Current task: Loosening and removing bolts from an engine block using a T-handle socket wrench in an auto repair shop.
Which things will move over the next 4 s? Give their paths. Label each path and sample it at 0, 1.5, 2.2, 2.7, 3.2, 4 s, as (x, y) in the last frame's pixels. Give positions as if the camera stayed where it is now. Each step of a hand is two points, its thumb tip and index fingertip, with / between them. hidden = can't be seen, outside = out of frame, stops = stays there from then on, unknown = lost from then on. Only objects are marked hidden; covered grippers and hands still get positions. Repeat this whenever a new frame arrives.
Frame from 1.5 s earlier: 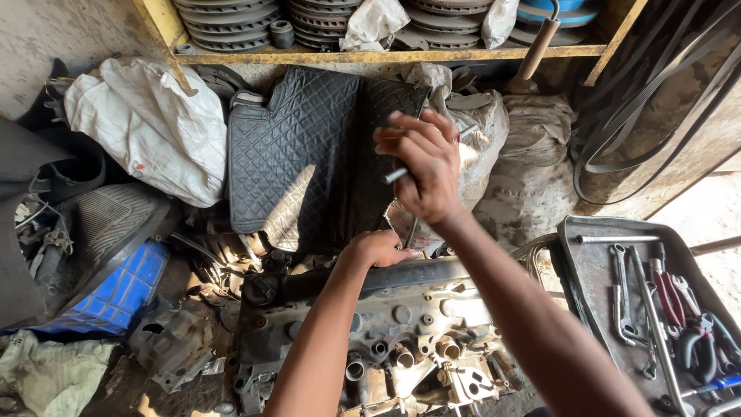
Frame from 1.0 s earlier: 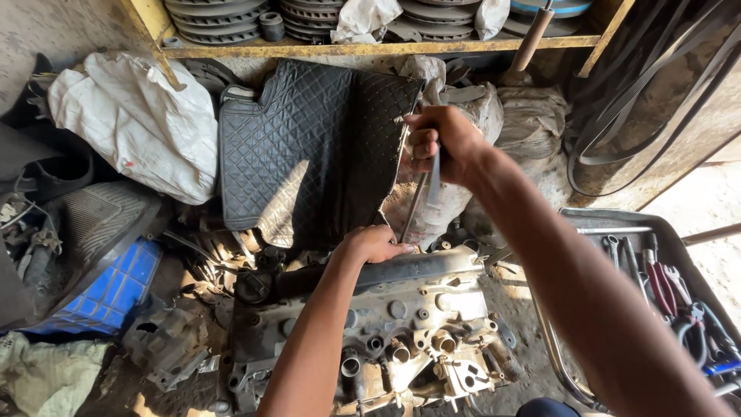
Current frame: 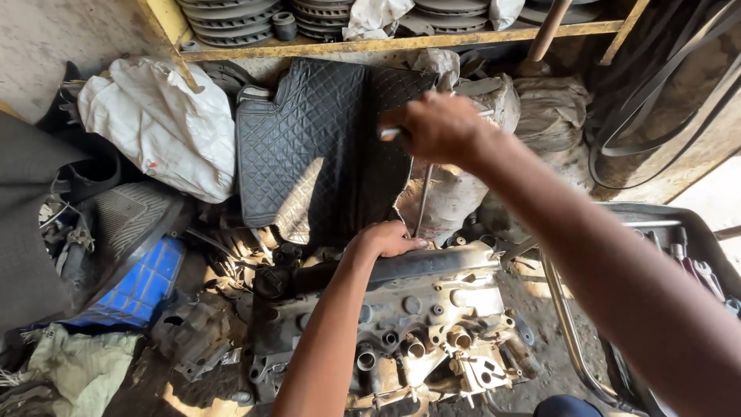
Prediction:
dark T-handle socket wrench: (425, 191) (427, 190) (440, 188) (446, 183) (444, 166) (699, 115)
left hand: (423, 242)/(409, 251) (424, 246)/(413, 246) (431, 241)/(414, 244) (436, 245)/(410, 250) (430, 233)/(411, 237) (606, 285)/(612, 291)
right hand: (402, 134)/(378, 134) (465, 100)/(461, 100) (431, 107)/(419, 111) (505, 104)/(479, 91) (521, 64)/(487, 78) outside

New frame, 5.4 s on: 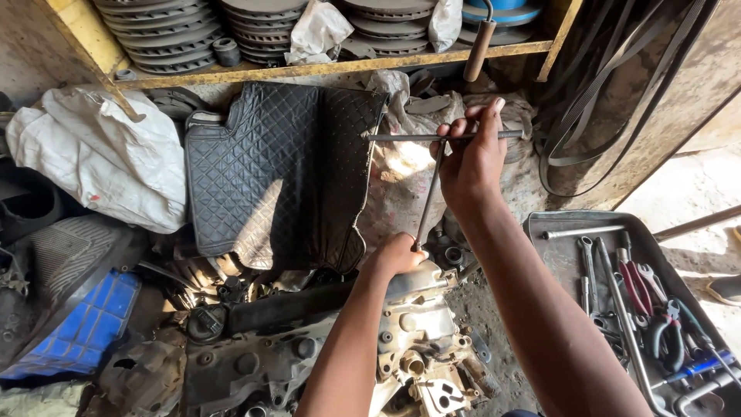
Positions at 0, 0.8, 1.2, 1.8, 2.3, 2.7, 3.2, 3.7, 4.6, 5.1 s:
dark T-handle socket wrench: (432, 192) (427, 206) (439, 211) (424, 218) (446, 205) (426, 208) (430, 224) (438, 209) (433, 205) (427, 228)
left hand: (422, 256)/(415, 260) (416, 257)/(410, 266) (424, 252)/(411, 264) (428, 237)/(417, 254) (429, 248)/(421, 265) (425, 243)/(419, 261) (434, 239)/(420, 264) stops
right hand: (500, 101)/(468, 114) (470, 147)/(440, 157) (495, 142)/(477, 160) (394, 170)/(414, 182) (431, 144)/(433, 157) (474, 151)/(447, 142) (428, 170)/(397, 147) (428, 156)/(408, 152) (429, 146)/(414, 144) (413, 176)/(385, 150)

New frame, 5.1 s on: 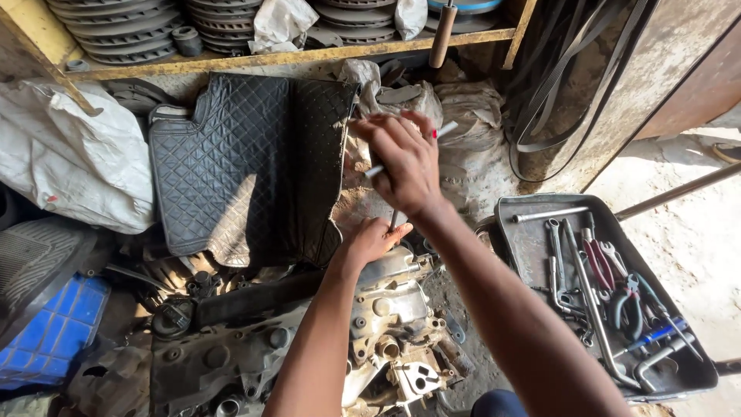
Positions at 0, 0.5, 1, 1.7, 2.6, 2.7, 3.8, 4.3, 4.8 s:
dark T-handle socket wrench: (397, 208) (401, 191) (400, 207) (397, 189) (399, 200) (399, 211) (393, 185) (398, 180) (391, 189)
right hand: (376, 153)/(348, 128) (390, 132)/(373, 136) (396, 136)/(374, 106) (359, 110)/(350, 113) (357, 154)/(340, 125) (359, 148)/(352, 127) (379, 116)/(385, 125) (409, 116)/(393, 95) (344, 119)/(341, 116)

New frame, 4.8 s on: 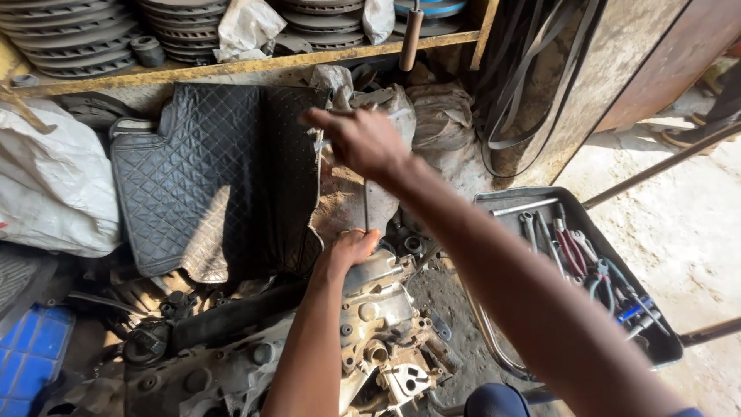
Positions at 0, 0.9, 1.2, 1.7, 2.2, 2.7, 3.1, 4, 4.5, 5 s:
dark T-handle socket wrench: (367, 195) (375, 187) (385, 190) (374, 194) (376, 189) (376, 194) (371, 201) (408, 158) (515, 153) (559, 159)
small engine bolt: hidden hidden hidden hidden hidden hidden hidden (366, 225) (439, 265) (511, 305)
left hand: (377, 235)/(373, 250) (376, 234)/(369, 254) (380, 245)/(371, 258) (375, 246)/(369, 255) (379, 242)/(367, 253) (377, 241)/(365, 255) (378, 239)/(365, 242) (370, 225)/(371, 216) (482, 249)/(487, 243) (519, 316)/(514, 303)
right hand: (315, 129)/(312, 125) (407, 106)/(393, 102) (368, 132)/(366, 131) (356, 120)/(340, 127) (394, 115)/(376, 100) (344, 153)/(326, 145) (365, 126)/(346, 107) (427, 58)/(410, 55) (536, 47)/(509, 43) (557, 180)/(546, 173)

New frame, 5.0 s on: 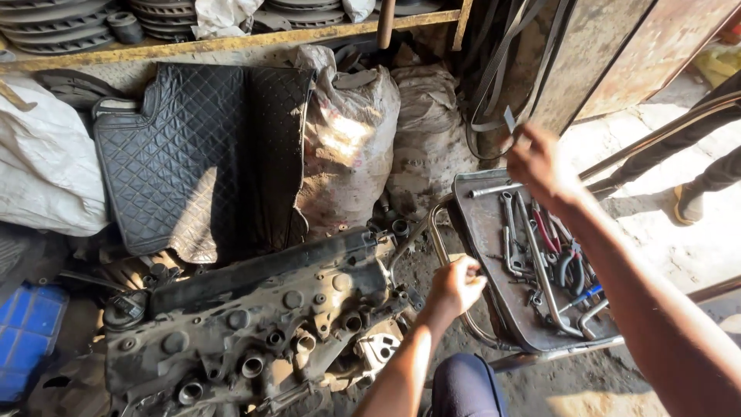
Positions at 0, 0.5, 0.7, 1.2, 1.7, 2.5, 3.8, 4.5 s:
dark T-handle socket wrench: (513, 130) (517, 258) stops
long silver T-handle socket wrench: hidden hidden hidden hidden hidden (579, 259) (489, 368) outside
small engine bolt: (475, 273) (407, 341) (380, 351) (350, 355) (337, 359) (365, 382) hidden hidden
left hand: (481, 283)/(478, 272) (420, 347)/(417, 337) (380, 360)/(386, 346) (360, 365)/(360, 355) (344, 364)/(351, 351) (372, 384)/(378, 381) (452, 358)/(449, 336) outside/(441, 400)
right hand: (512, 150)/(502, 143) (513, 245)/(507, 244) (531, 274)/(524, 262) (538, 281)/(525, 271) (525, 273)/(520, 259) (625, 235)/(618, 207) (586, 360)/(584, 383) outside

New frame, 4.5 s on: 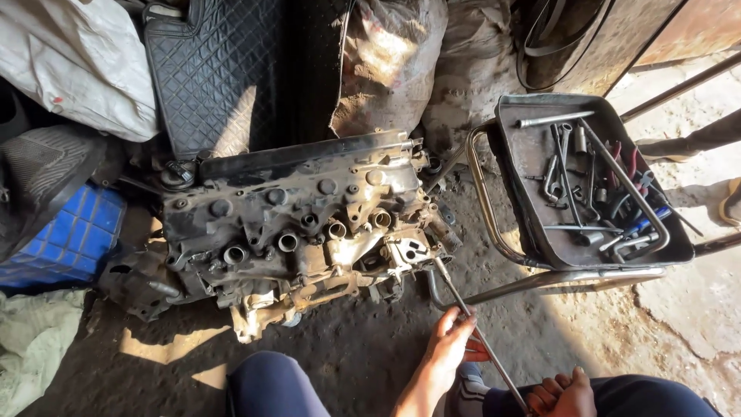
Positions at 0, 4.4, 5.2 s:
long silver T-handle socket wrench: (477, 332) (462, 318) (462, 327)
right hand: (576, 367)/(569, 392) (553, 371)/(557, 401) (560, 380)/(557, 408)

